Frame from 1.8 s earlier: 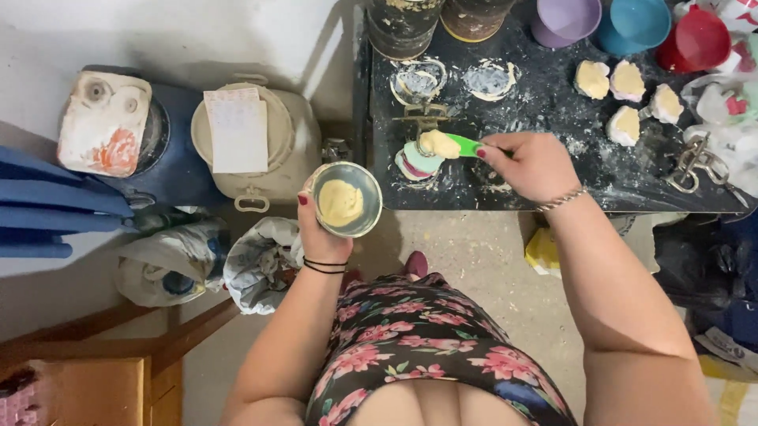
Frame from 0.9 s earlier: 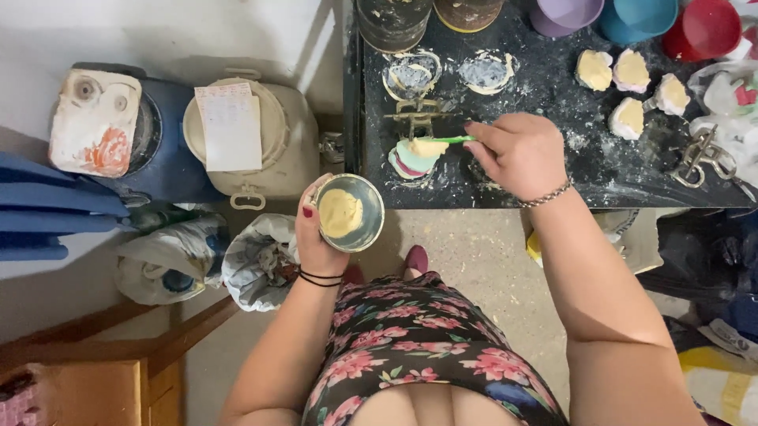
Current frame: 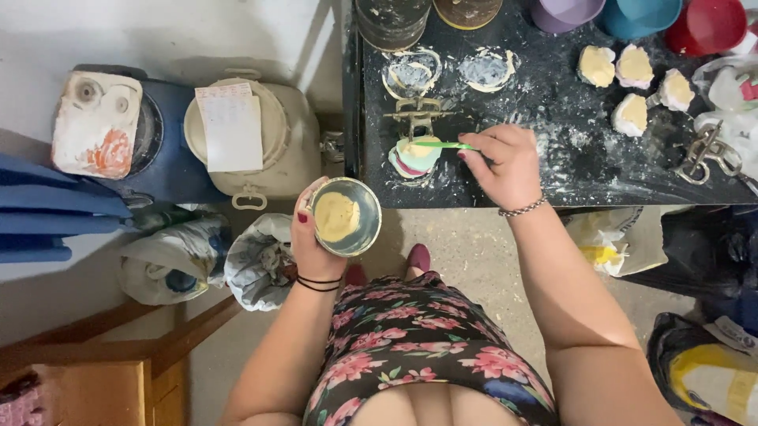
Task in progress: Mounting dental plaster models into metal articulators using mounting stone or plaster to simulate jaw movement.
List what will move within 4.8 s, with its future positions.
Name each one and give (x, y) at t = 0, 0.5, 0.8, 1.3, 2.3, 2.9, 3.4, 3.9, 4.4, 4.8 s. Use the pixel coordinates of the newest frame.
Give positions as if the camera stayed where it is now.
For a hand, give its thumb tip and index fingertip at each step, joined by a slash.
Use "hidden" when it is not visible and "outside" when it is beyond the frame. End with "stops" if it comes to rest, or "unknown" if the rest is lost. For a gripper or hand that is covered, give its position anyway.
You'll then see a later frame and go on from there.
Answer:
small clear mixing bowl: (346, 217) (346, 217) (347, 216) (342, 221) (351, 222) (354, 217) (394, 210) (424, 209) (440, 206) (411, 188)
green spatula: (445, 144) (451, 146) (454, 150) (429, 153) (462, 147) (448, 154) (401, 201) (440, 194) (436, 228) (479, 220)
left hand: (297, 209)/(321, 183) (299, 209)/(322, 183) (299, 208)/(321, 183) (291, 214)/(315, 188) (304, 213)/(327, 187) (307, 205)/(331, 184) (365, 196)/(382, 168) (411, 201)/(418, 164) (425, 209)/(436, 166) (364, 179)/(400, 149)
right hand: (463, 149)/(461, 141) (466, 150)/(465, 142) (473, 155)/(473, 147) (453, 153)/(452, 147) (483, 152)/(484, 146) (466, 159)/(466, 151) (440, 213)/(426, 202) (476, 213)/(465, 199) (442, 252)/(440, 237) (490, 229)/(475, 232)

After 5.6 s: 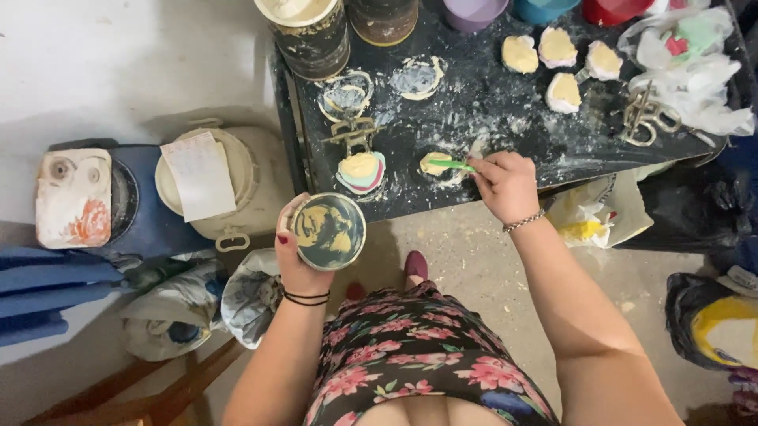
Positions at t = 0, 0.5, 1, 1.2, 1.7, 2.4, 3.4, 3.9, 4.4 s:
small clear mixing bowl: (328, 231) (353, 220) (392, 230) (412, 244) (482, 172) (489, 83) (495, 65) stops
green spatula: (455, 164) (478, 180) (453, 239) (438, 249) (547, 176) (483, 81) (488, 62) stops
metal articulator: (647, 117) (647, 117) (647, 117) (647, 117) (647, 117) (647, 117) (561, 153) (536, 160) (540, 177)
left hand: (275, 232)/(303, 199) (311, 208)/(334, 187) (363, 204)/(382, 192) (387, 213)/(409, 201) (457, 159)/(461, 146) (480, 106)/(470, 91) (613, 184)/(577, 131) (580, 172)/(555, 136) (563, 174)/(526, 139)
right hand: (474, 171)/(469, 163) (475, 186)/(471, 173) (485, 249)/(480, 239) (460, 257)/(461, 282) (544, 194)/(530, 195) (627, 74)/(623, 58) (589, 181)/(618, 169) (566, 187)/(599, 175) (569, 172)/(570, 169)

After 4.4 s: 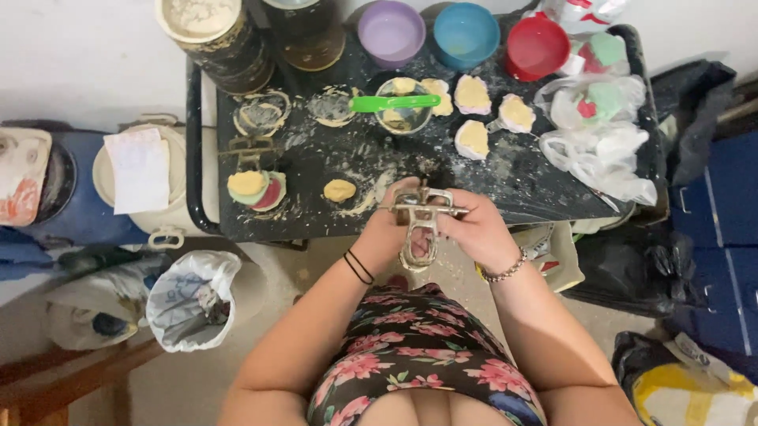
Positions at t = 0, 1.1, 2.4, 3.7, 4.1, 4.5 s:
metal articulator: (422, 222) (342, 160) (341, 168) stops
white plastic bag: (599, 162) (599, 162) (599, 162) (572, 133) (344, 91) (259, 95)
left hand: (437, 223)/(418, 183) (332, 131)/(337, 128) (339, 197)/(345, 163) (554, 217)/(530, 146) (333, 124)/(329, 103) (266, 117)/(267, 109)
right hand: (431, 222)/(432, 219) (348, 155)/(354, 137) (423, 193)/(430, 178) (602, 156)/(617, 145) (435, 194)/(422, 151) (423, 226)/(421, 196)

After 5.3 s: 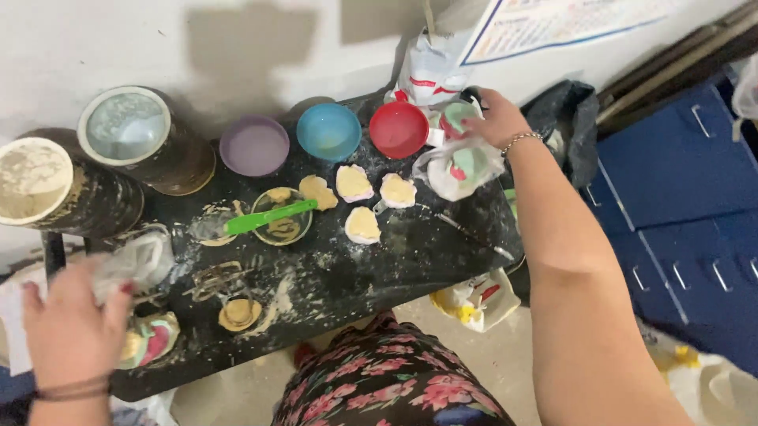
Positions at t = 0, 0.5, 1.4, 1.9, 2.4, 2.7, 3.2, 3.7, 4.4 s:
green and pink dental model: (458, 120) (450, 118) (507, 102) (544, 128) (503, 187) (466, 223) (397, 281) (394, 311) (344, 311)
translucent plastic bag: (441, 133) (441, 133) (441, 133) (478, 124) (460, 182) (388, 233) (185, 198) (236, 236) (222, 242)
left hand: (125, 288)/(102, 265) (298, 336)/(289, 305) (459, 180)/(453, 165) (495, 139)/(440, 101) (481, 223)/(465, 206) (371, 256)/(380, 247) (207, 240)/(198, 212) (224, 240)/(233, 230) (196, 240)/(184, 228)
right hand: (462, 122)/(478, 92) (450, 140)/(448, 99) (499, 103)/(507, 94) (557, 129)/(544, 112) (525, 195)/(497, 151) (490, 243)/(437, 190) (402, 308)/(387, 245) (391, 342)/(393, 276) (329, 330)/(361, 296)

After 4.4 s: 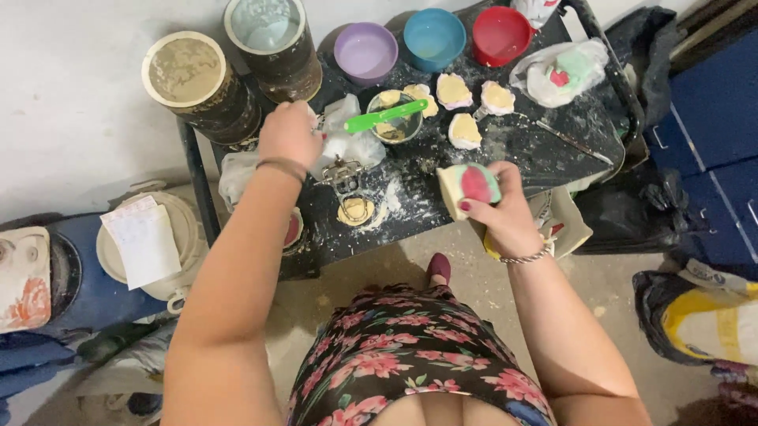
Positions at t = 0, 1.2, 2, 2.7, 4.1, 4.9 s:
green and pink dental model: (469, 191) (404, 315) (349, 207) stops
translucent plastic bag: (346, 136) (340, 175) (340, 175) (340, 175) hidden hidden
left hand: (320, 136)/(309, 126) (412, 332)/(394, 297) (344, 230)/(340, 202) (329, 230)/(344, 207) (324, 227)/(332, 205) (335, 227)/(324, 207)
right hand: (465, 198)/(489, 173) (428, 338)/(416, 281) (360, 224)/(356, 197) (384, 209)/(367, 204) (385, 180)/(380, 187) (387, 197)/(379, 185)

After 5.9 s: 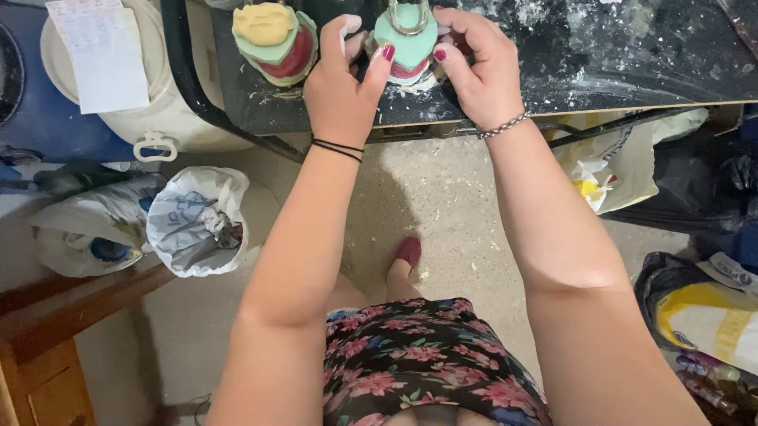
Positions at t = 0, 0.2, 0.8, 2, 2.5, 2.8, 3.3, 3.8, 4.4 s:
right hand: (439, 43)/(430, 19) (439, 44)/(427, 19) (440, 44)/(429, 19) (392, 80)/(426, 20) (393, 79)/(422, 24) (393, 79)/(418, 14) (450, 54)/(447, 8) (454, 57)/(432, 24) (456, 68)/(426, 15)

